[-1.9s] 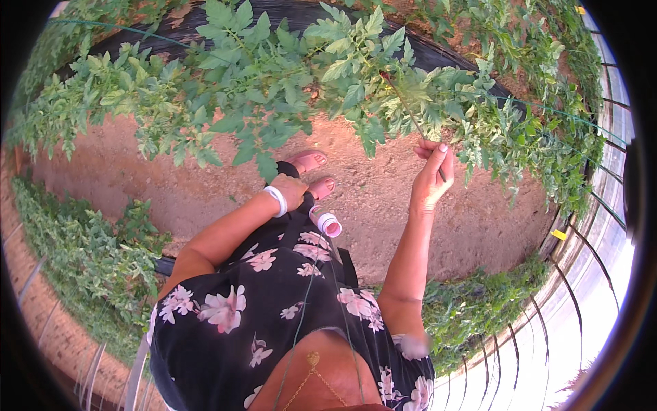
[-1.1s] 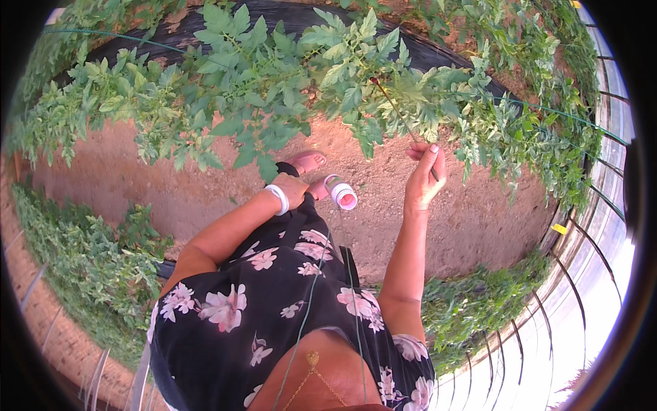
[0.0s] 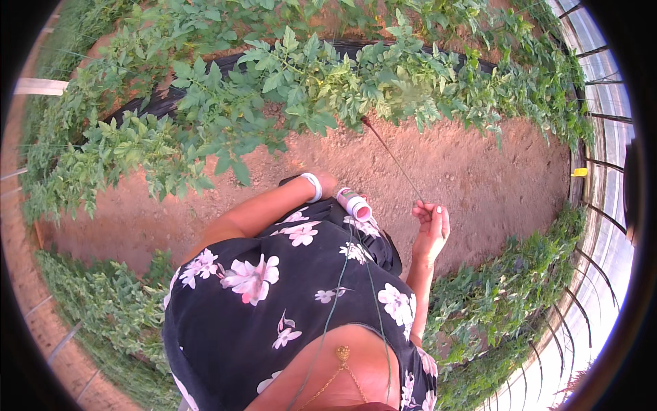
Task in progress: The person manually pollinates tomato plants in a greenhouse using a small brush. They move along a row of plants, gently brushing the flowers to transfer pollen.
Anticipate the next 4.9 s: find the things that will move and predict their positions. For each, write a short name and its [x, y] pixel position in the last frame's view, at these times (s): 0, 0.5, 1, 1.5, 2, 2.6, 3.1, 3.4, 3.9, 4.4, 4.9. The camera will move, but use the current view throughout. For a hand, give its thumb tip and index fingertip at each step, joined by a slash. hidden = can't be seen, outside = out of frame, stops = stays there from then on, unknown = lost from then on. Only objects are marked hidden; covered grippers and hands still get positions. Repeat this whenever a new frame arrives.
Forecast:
thin red-tipped pollination brush: [399, 166] [365, 128] [332, 104] [340, 116] [460, 138] [456, 119] [462, 120] [453, 109] [447, 104] [456, 116] [455, 119]
left hand: [330, 194]/[327, 189] [317, 202]/[317, 194] [256, 215]/[253, 211] [255, 218]/[251, 215] [277, 205]/[271, 206] [299, 219]/[293, 220] [291, 224]/[284, 223] [285, 224]/[277, 223] [290, 220]/[280, 218] [294, 216]/[284, 216] [295, 213]/[285, 214]
right hand: [439, 207]/[429, 203] [388, 148]/[384, 146] [342, 112]/[341, 110] [362, 130]/[358, 131] [490, 169]/[478, 168] [469, 128]/[462, 130] [473, 128]/[466, 129] [460, 115]/[454, 118] [453, 111]/[451, 114] [460, 129]/[458, 131] [458, 128]/[457, 132]

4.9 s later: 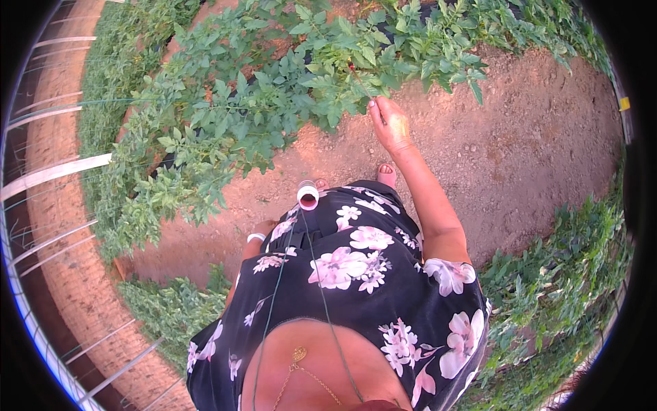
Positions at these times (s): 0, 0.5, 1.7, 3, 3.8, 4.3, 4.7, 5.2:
thin red-tipped pollination brush: [365, 95] [354, 96] [366, 98] [428, 133] [430, 124] [433, 120] [450, 115] [511, 87]
left hand: [279, 223]/[277, 225] [280, 222]/[278, 224] [278, 213]/[275, 212] [332, 42]/[335, 37] [312, 54]/[300, 51] [314, 62]/[308, 53] [321, 92]/[319, 80] [424, 77]/[427, 78]
right hand: [373, 104]/[378, 108] [362, 109]/[367, 110] [375, 109]/[377, 109] [462, 169]/[452, 171] [466, 162]/[455, 164] [468, 162]/[456, 165] [484, 158]/[472, 160] [545, 126]/[535, 127]

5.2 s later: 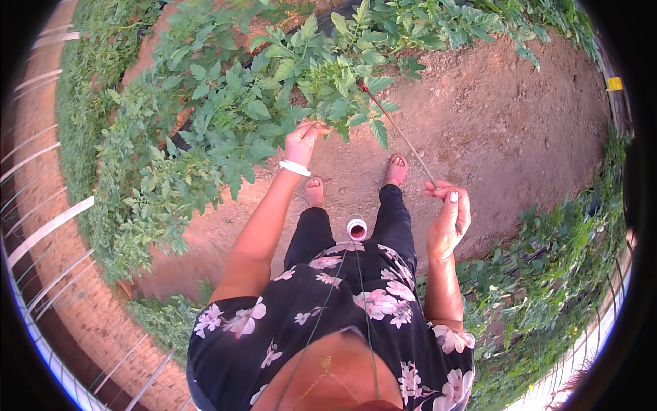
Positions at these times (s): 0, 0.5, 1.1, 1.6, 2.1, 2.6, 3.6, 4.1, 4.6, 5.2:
thin red-tipped pollination brush: [407, 142] [452, 123] [458, 113] [435, 106] [379, 89] [371, 92] [387, 84] [389, 85] [384, 94] [393, 97]
left hand: [316, 127]/[321, 125] [320, 85]/[321, 82] [327, 90]/[319, 89] [320, 94]/[311, 96] [324, 89]/[316, 97] [328, 96]/[319, 96] [326, 97]/[321, 92] [328, 84]/[325, 90] [327, 87]/[323, 97] [325, 88]/[327, 89]
right hand: [452, 193]/[438, 193] [500, 173]/[486, 174] [505, 158]/[492, 161] [487, 143]/[474, 148] [417, 100]/[408, 108] [404, 100]/[396, 109] [423, 98]/[414, 105] [430, 104]/[421, 110] [419, 106]/[409, 114] [438, 115]/[427, 124]

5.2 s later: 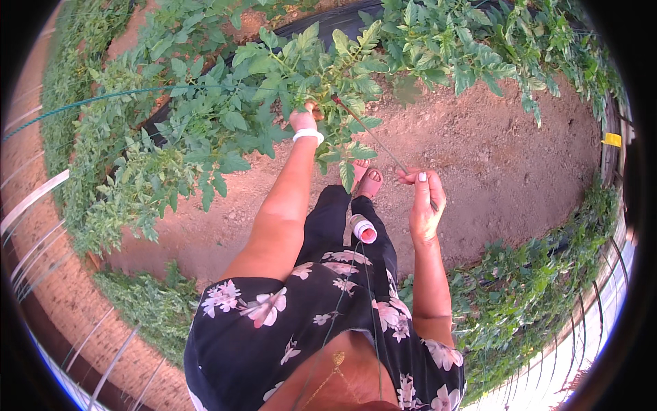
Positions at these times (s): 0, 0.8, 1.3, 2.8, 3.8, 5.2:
thin red-tipped pollination brush: [380, 144] [472, 130] [504, 117] [466, 62] [468, 71] [471, 74]
left hand: [311, 101]/[313, 102] [380, 88]/[383, 74] [401, 43]/[407, 21] [447, 84]/[439, 80] stops
right hand: [422, 175]/[409, 179] [516, 179]/[503, 182] [555, 159]/[544, 163] [488, 68]/[487, 77] [487, 78]/[485, 86] [492, 78]/[487, 87]

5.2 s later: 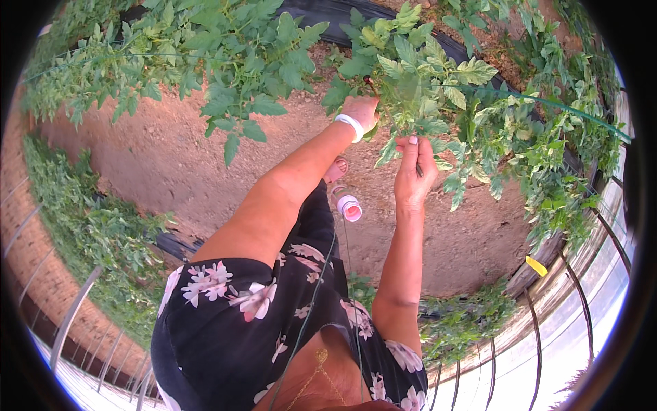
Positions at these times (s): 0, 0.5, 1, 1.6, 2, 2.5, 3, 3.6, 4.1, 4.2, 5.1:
thin red-tipped pollination brush: [394, 121] [406, 153] [425, 203] [447, 220] [478, 235] [499, 259] [502, 252] [519, 235] [524, 232] [524, 233] [541, 247]
left hand: [377, 115]/[372, 107] [375, 109]/[376, 91] [373, 89]/[381, 80] [334, 69]/[328, 63] [290, 156]/[285, 152] [419, 171]/[414, 167] [465, 127]/[463, 104] [453, 140]/[453, 127] [458, 136]/[455, 129] [460, 136]/[456, 128] [503, 177]/[500, 169]
right hand: [414, 138]/[405, 143] [432, 194]/[419, 193] [452, 272]/[440, 270] [461, 289]/[449, 285] [486, 281]/[478, 280] [500, 294]/[494, 293] [502, 291]/[497, 289] [524, 279]/[518, 277] [530, 275]/[524, 274] [532, 273]/[525, 273] [544, 274]/[539, 274]

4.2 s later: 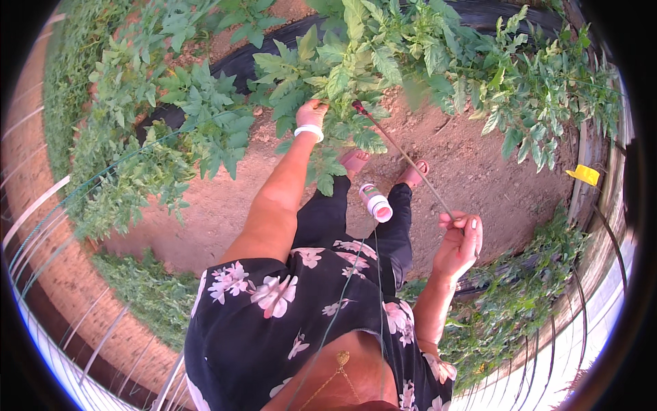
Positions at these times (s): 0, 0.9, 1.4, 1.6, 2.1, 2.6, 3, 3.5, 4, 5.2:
thin red-tipped pollination brush: [414, 166] [496, 164] [508, 163] [506, 163] [504, 161] [502, 156] [498, 153] [521, 159] [542, 171] [558, 167]
left hand: [326, 105]/[322, 100] [375, 112]/[370, 106] [394, 37]/[377, 32] [393, 24]/[378, 24] [381, 22]/[374, 24] [395, 87]/[386, 77] [399, 98]/[394, 88] [423, 119]/[427, 110] [477, 87]/[473, 71] [490, 65]/[457, 52]
right hand: [476, 220]/[460, 224] [542, 202]/[531, 206] [543, 206]/[533, 208] [541, 208]/[530, 210] [542, 205]/[531, 209] [546, 204]/[536, 207] [546, 201]/[534, 204] [557, 217]/[545, 219] [565, 225]/[556, 225] [578, 214]/[572, 214]

